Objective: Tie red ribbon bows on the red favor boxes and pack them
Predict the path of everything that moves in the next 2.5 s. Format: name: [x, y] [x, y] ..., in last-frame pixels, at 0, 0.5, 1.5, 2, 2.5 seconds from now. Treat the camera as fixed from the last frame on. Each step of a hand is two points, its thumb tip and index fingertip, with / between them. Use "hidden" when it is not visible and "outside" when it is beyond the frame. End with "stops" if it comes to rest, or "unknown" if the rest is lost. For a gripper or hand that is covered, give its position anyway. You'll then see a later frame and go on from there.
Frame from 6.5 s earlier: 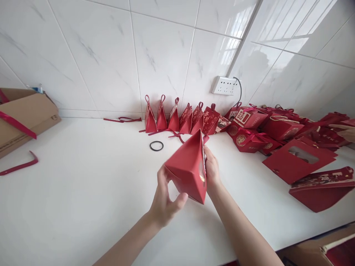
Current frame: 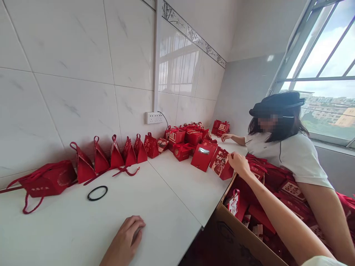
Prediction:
red favor box with cartoon wedding couple: [222, 163] [174, 196] [119, 237] [106, 216] [110, 209]
left hand: [141, 228]/[145, 229] [145, 186]/[148, 178] [92, 180]/[87, 196] [80, 176]/[74, 195] [76, 183]/[69, 188]
right hand: [230, 155]/[229, 157] [178, 162]/[178, 167] [105, 187]/[111, 197] [85, 206]/[94, 182] [109, 190]/[102, 194]

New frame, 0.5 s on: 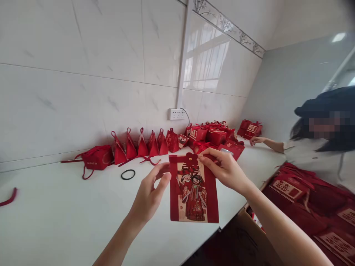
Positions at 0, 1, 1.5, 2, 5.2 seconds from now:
red favor box with cartoon wedding couple: [194, 188] [146, 210] [137, 191] [140, 187] [236, 253]
left hand: [169, 173]/[171, 167] [130, 160]/[125, 172] [122, 155]/[118, 169] [120, 160]/[115, 163] [185, 245]/[195, 227]
right hand: [201, 156]/[200, 161] [138, 167]/[142, 176] [125, 178]/[131, 162] [141, 170]/[136, 173] [242, 207]/[238, 214]

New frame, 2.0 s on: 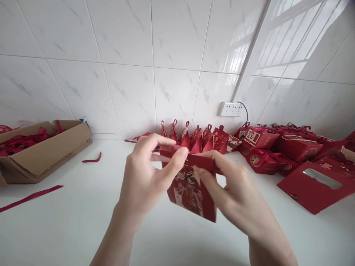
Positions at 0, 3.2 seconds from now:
red favor box with cartoon wedding couple: [191, 185] outside
left hand: [182, 148]/[174, 150] outside
right hand: [201, 168]/[194, 169] outside

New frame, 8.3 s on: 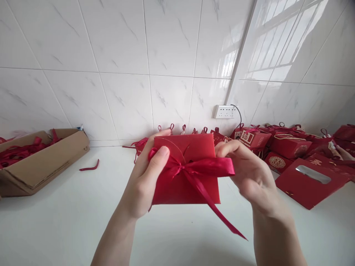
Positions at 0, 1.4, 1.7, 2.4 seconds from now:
red rectangular favor box with satin bow: [186, 169] [210, 158] [211, 159] [203, 156]
left hand: [166, 142]/[168, 131] [210, 206]/[236, 225] unknown
right hand: [237, 185]/[220, 161] [204, 185]/[235, 124] [205, 183]/[236, 124] [201, 179]/[222, 126]

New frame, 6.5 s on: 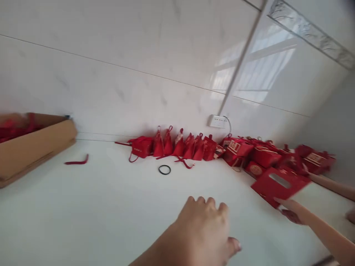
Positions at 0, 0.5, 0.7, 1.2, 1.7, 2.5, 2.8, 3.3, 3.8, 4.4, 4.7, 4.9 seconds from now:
red favor box with clear window: hidden hidden hidden [184, 197] [177, 185] [200, 205] [197, 196] [197, 193] [205, 193] [213, 205] stops
left hand: [240, 242]/[224, 221] [243, 243]/[226, 218] [248, 248]/[226, 219] [198, 183]/[190, 171] [183, 152]/[176, 157] [197, 157]/[194, 166] [198, 152]/[192, 165] [192, 146]/[193, 157] [200, 151]/[191, 172] [209, 155]/[199, 178] [212, 160]/[207, 159] [208, 166]/[203, 159]

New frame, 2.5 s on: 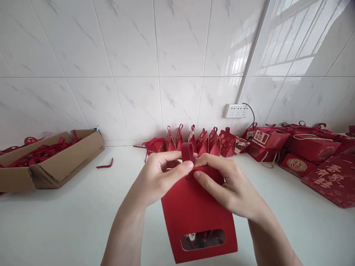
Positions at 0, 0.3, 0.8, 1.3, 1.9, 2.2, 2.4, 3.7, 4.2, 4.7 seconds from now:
red favor box with clear window: [199, 214] [194, 205] [192, 201] [200, 202] [208, 218] [207, 218] [209, 218] [212, 209] [222, 158] [217, 161]
left hand: [194, 160]/[193, 169] [194, 155]/[190, 168] [185, 148]/[190, 159] [194, 153]/[187, 177] [203, 158]/[194, 185] [206, 163]/[205, 162] [205, 170]/[202, 162] [191, 147]/[189, 145] [216, 171]/[191, 130] [217, 194]/[206, 156]
right hand: [198, 172]/[196, 178] [194, 167]/[194, 169] [198, 162]/[191, 164] [195, 166]/[200, 161] [208, 175]/[206, 169] [210, 169]/[210, 171] [212, 166]/[212, 168] [212, 155]/[209, 156] unknown

